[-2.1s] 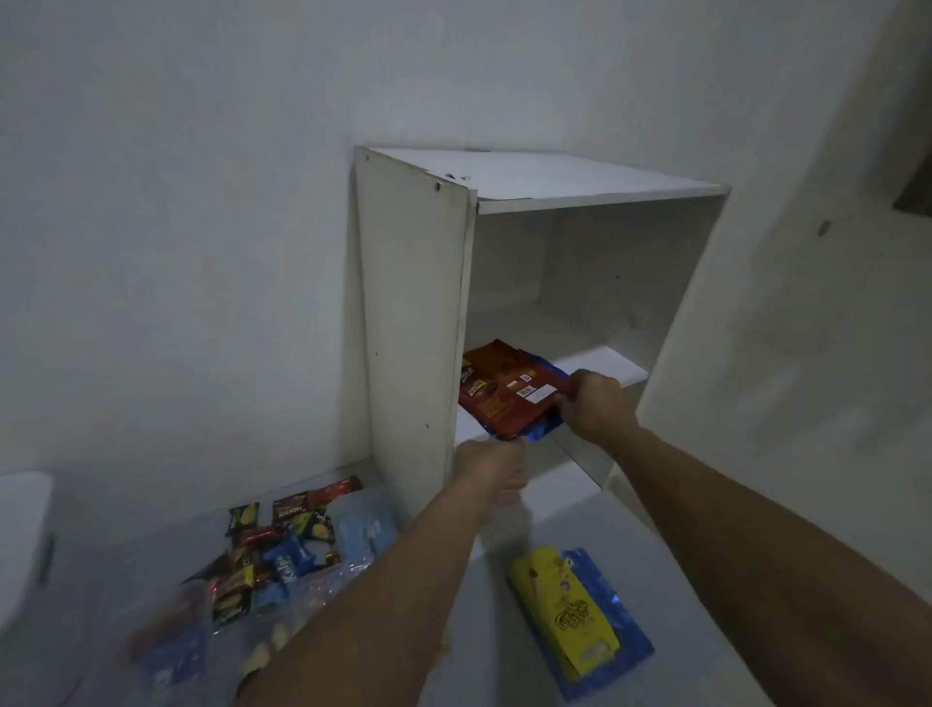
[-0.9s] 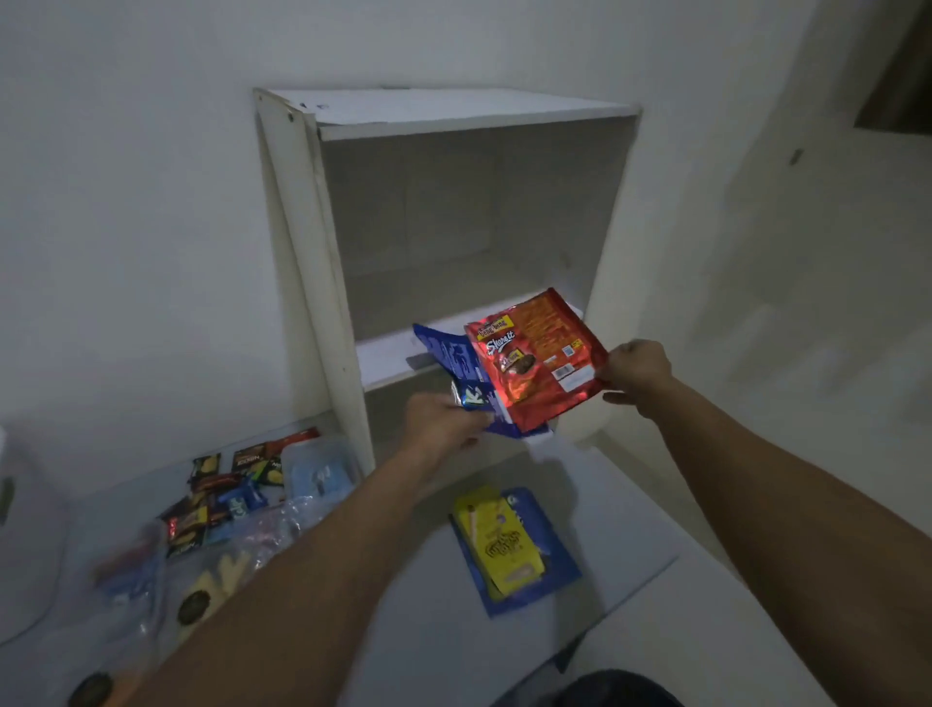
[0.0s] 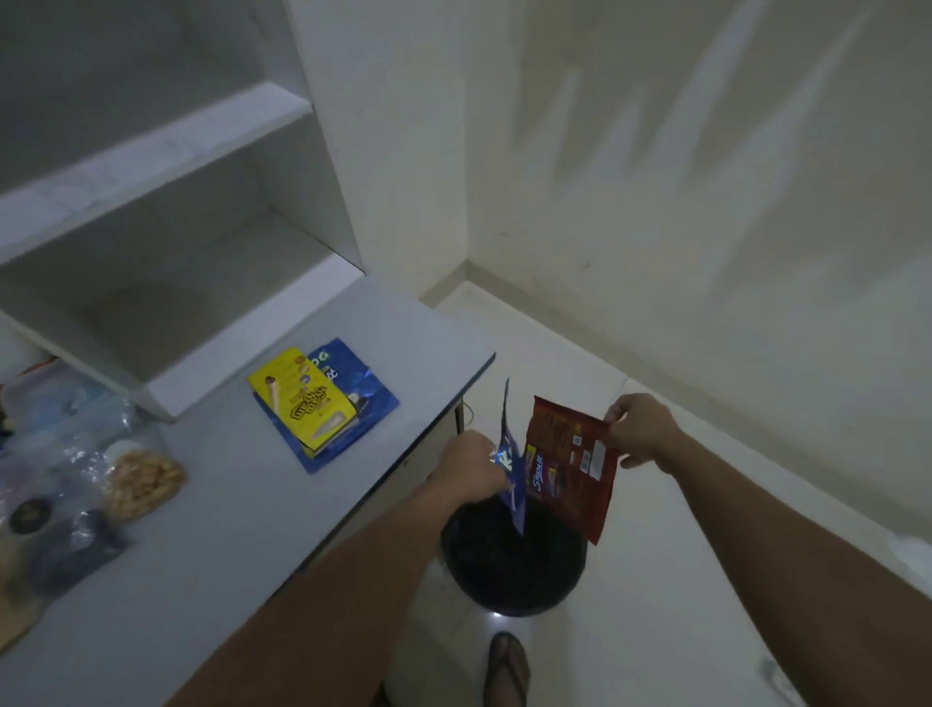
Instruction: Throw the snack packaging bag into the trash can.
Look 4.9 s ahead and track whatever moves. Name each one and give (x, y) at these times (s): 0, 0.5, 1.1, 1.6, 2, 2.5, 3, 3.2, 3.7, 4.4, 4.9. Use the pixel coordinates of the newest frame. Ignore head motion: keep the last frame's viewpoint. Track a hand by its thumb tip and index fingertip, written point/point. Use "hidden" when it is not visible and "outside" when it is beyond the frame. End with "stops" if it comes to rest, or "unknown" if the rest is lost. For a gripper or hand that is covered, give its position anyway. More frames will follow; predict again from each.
red snack packaging bag: (569, 466) (551, 525) hidden hidden hidden hidden hidden hidden hidden hidden hidden
blue snack packaging bag: (511, 459) (498, 526) (509, 532) (509, 532) (509, 532) (509, 532) (509, 532) (509, 532) hidden hidden hidden
yellow snack box: (303, 399) (303, 399) (303, 399) (303, 399) (304, 398) (339, 390) (524, 386) (562, 450) (549, 535) (490, 564) (490, 564)
blue snack packaging bag: (347, 399) (347, 399) (347, 399) (347, 399) (347, 399) (335, 428) (452, 417) (490, 461) (505, 519) (496, 536) (496, 536)
left hand: (506, 484)/(499, 483) (510, 528)/(502, 532) (476, 476)/(465, 478) (311, 388)/(321, 388) (272, 424)/(267, 420) (296, 412)/(293, 424) (422, 410)/(422, 408) (477, 451)/(475, 452) (509, 511)/(499, 515) (440, 480)/(419, 485) (131, 524)/(125, 530)
right hand: (610, 437)/(610, 431) (577, 511)/(576, 502) (535, 446)/(544, 441) (393, 380)/(400, 376) (325, 401)/(345, 407) (358, 391)/(357, 390) (531, 392)/(548, 394) (577, 450)/(592, 447) (563, 519)/(578, 513) (477, 442)/(485, 441) (183, 461)/(210, 461)

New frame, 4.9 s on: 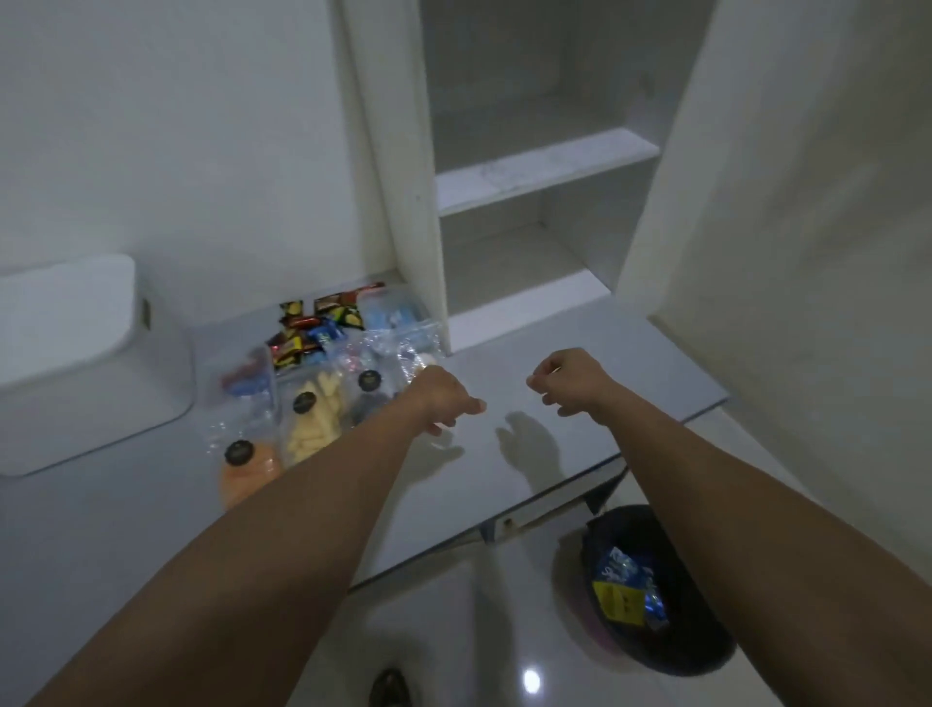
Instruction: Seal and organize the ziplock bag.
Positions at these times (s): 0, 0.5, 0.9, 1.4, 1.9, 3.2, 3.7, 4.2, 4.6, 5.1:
ziplock bag of orange snacks: (246, 464) (246, 464) (246, 464) (241, 455) (165, 464) (115, 455) (98, 443) (86, 437) (69, 437) (48, 441)
left hand: (488, 404)/(470, 408) (274, 405)/(261, 414) (208, 422)/(199, 428) (188, 425)/(185, 417) (99, 457)/(93, 445) (43, 436)/(39, 433) (48, 415)/(39, 416) (39, 401)/(35, 402) (26, 397)/(15, 397) outside
right hand: (528, 377)/(536, 385) (316, 384)/(325, 389) (260, 399)/(272, 388) (263, 394)/(256, 395) (196, 433)/(189, 425) (123, 407)/(125, 382) (95, 398)/(98, 365) (68, 395)/(67, 355) (45, 391)/(42, 350) (15, 394)/(12, 344)

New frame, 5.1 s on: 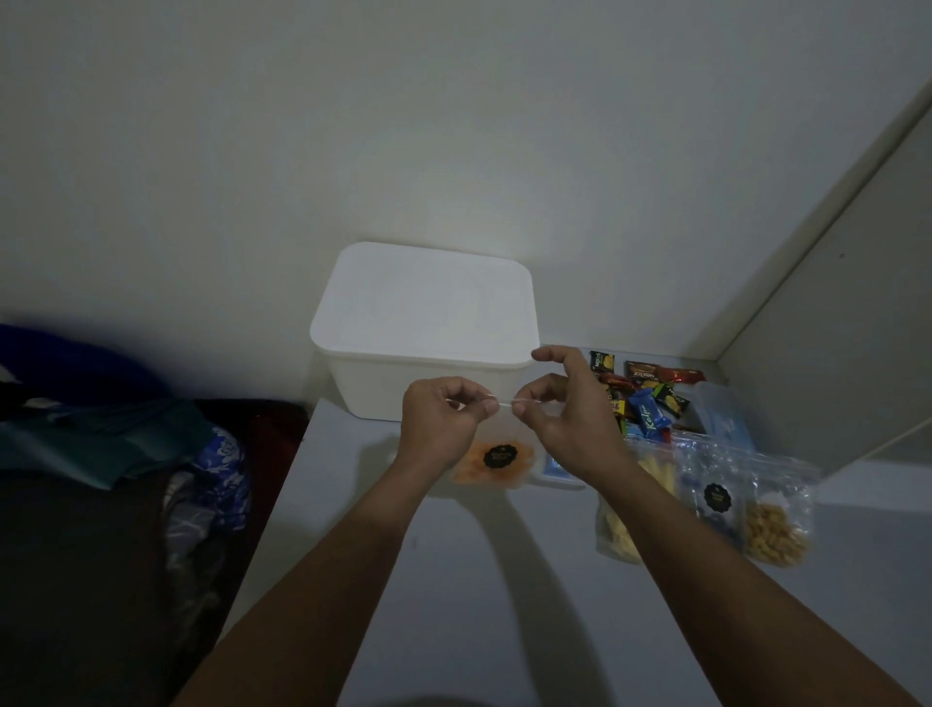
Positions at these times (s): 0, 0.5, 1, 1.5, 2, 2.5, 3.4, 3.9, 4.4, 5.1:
ziplock bag of orange snacks: (498, 450) (493, 441) (508, 433) (504, 420) (512, 417) (510, 420) (488, 433) (497, 405) (537, 407) (537, 407)
ziplock bag of yellow stick snacks: (638, 503) (638, 503) (638, 503) (638, 503) (638, 503) (638, 503) (638, 503) (638, 503) (638, 503) (667, 528)
left hand: (496, 401)/(497, 401) (482, 384)/(479, 389) (497, 385)/(494, 385) (481, 379)/(478, 380) (492, 384)/(495, 399) (489, 392)/(494, 400) (477, 417)/(484, 422) (484, 393)/(489, 399) (602, 456)/(601, 457) (660, 513)/(649, 523)
right hand: (513, 404)/(531, 358) (529, 399)/(545, 353) (542, 401)/(553, 366) (531, 394)/(543, 366) (529, 404)/(540, 379) (521, 412)/(533, 381) (509, 407)/(516, 387) (558, 410)/(559, 403) (678, 474)/(684, 458) (672, 504)/(673, 521)

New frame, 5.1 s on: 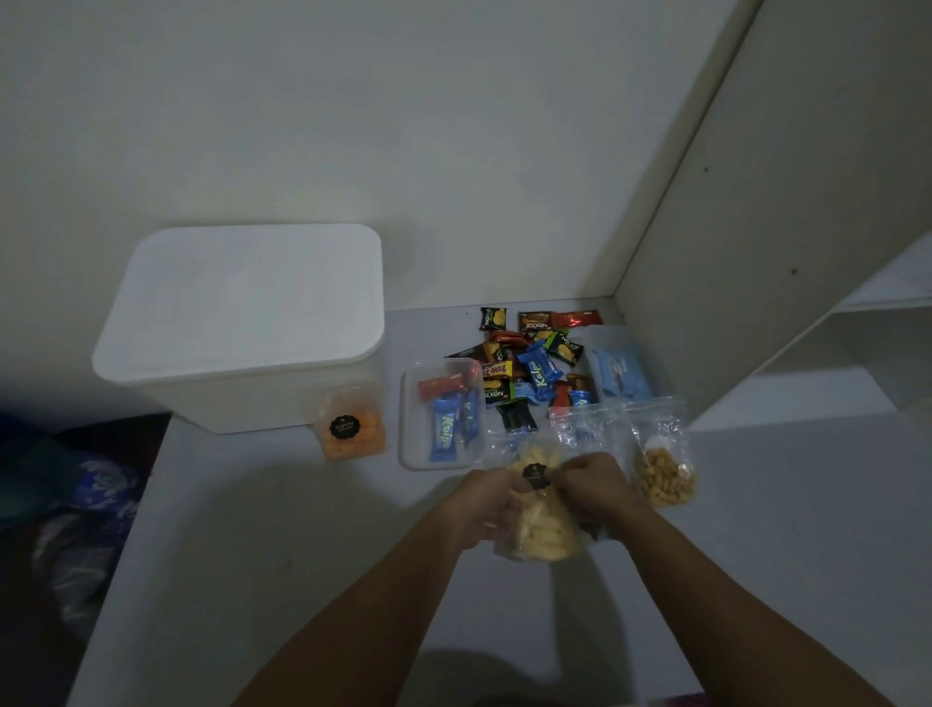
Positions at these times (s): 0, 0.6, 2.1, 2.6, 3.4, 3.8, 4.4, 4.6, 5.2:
ziplock bag of yellow stick snacks: (542, 503) (534, 522) (426, 428) (438, 435) (424, 418) (435, 397) (429, 388) (422, 395) (426, 381)
left hand: (532, 489)/(527, 498) (527, 491)/(507, 479) (409, 389)/(394, 391) (421, 420)/(392, 371) (387, 370)/(390, 366) (400, 360)/(395, 345) (411, 345)/(399, 321) (409, 336)/(392, 313) (427, 326)/(417, 319)
right hand: (550, 474)/(554, 490) (544, 480)/(549, 486) (463, 387)/(460, 397) (468, 380)/(469, 388) (470, 374)/(473, 359) (476, 353)/(474, 338) (471, 335)/(497, 302) (464, 336)/(488, 290) (456, 329)/(462, 326)

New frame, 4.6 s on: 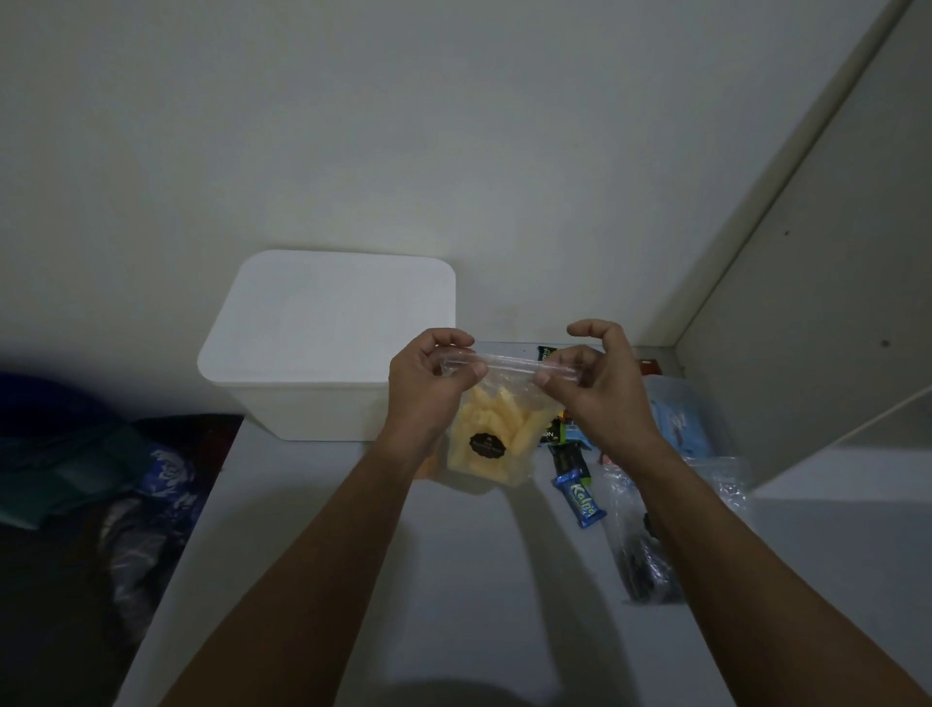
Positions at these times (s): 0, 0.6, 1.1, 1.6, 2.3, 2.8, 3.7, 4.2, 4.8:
ziplock bag of yellow stick snacks: (497, 426) (503, 414) (508, 422) (511, 422) (505, 424) (495, 421) (508, 419) (490, 431) (437, 484)
left hand: (486, 368)/(472, 345) (507, 360)/(499, 354) (520, 366)/(514, 358) (519, 364)/(511, 356) (494, 343)/(497, 352) (471, 341)/(467, 345) (481, 352)/(487, 369) (453, 393)/(461, 399) (405, 457)/(409, 456)
right hand: (539, 374)/(566, 332) (533, 367)/(538, 364) (540, 363)/(539, 363) (537, 363)/(538, 362) (552, 360)/(554, 363) (558, 356)/(553, 360) (540, 372)/(539, 365) (529, 391)/(521, 402) (478, 436)/(481, 442)

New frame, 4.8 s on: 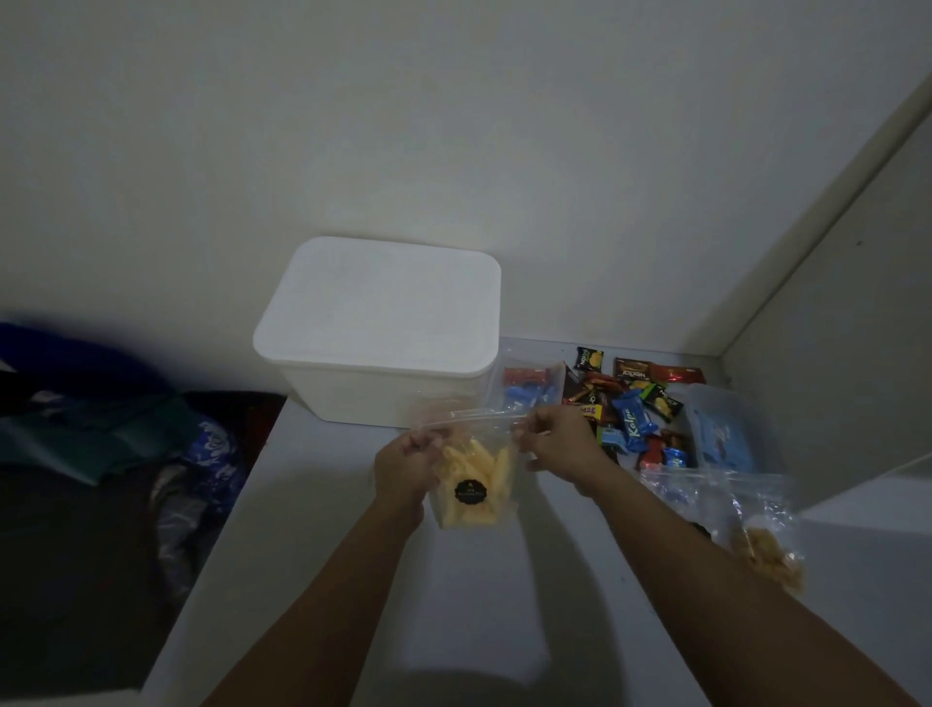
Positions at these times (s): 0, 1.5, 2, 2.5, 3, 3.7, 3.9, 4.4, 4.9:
ziplock bag of yellow stick snacks: (475, 474) (508, 454) stops
ziplock bag of dark snacks: (684, 510) (803, 540) (875, 517) outside outside outside outside outside outside
left hand: (443, 445)/(448, 444) (668, 505)/(642, 485) (643, 481)/(658, 482) (618, 422)/(623, 404) (642, 410)/(643, 408) (691, 413)/(691, 413) (691, 416)/(693, 416) (684, 421)/(678, 418) (668, 404)/(664, 399)
right hand: (517, 430)/(519, 436) (722, 502)/(734, 487) (717, 483)/(704, 470) (712, 429)/(695, 412) (723, 416)/(730, 413) (722, 415)/(732, 415) (726, 414)/(733, 415) (713, 425)/(718, 421) (731, 418)/(729, 413)

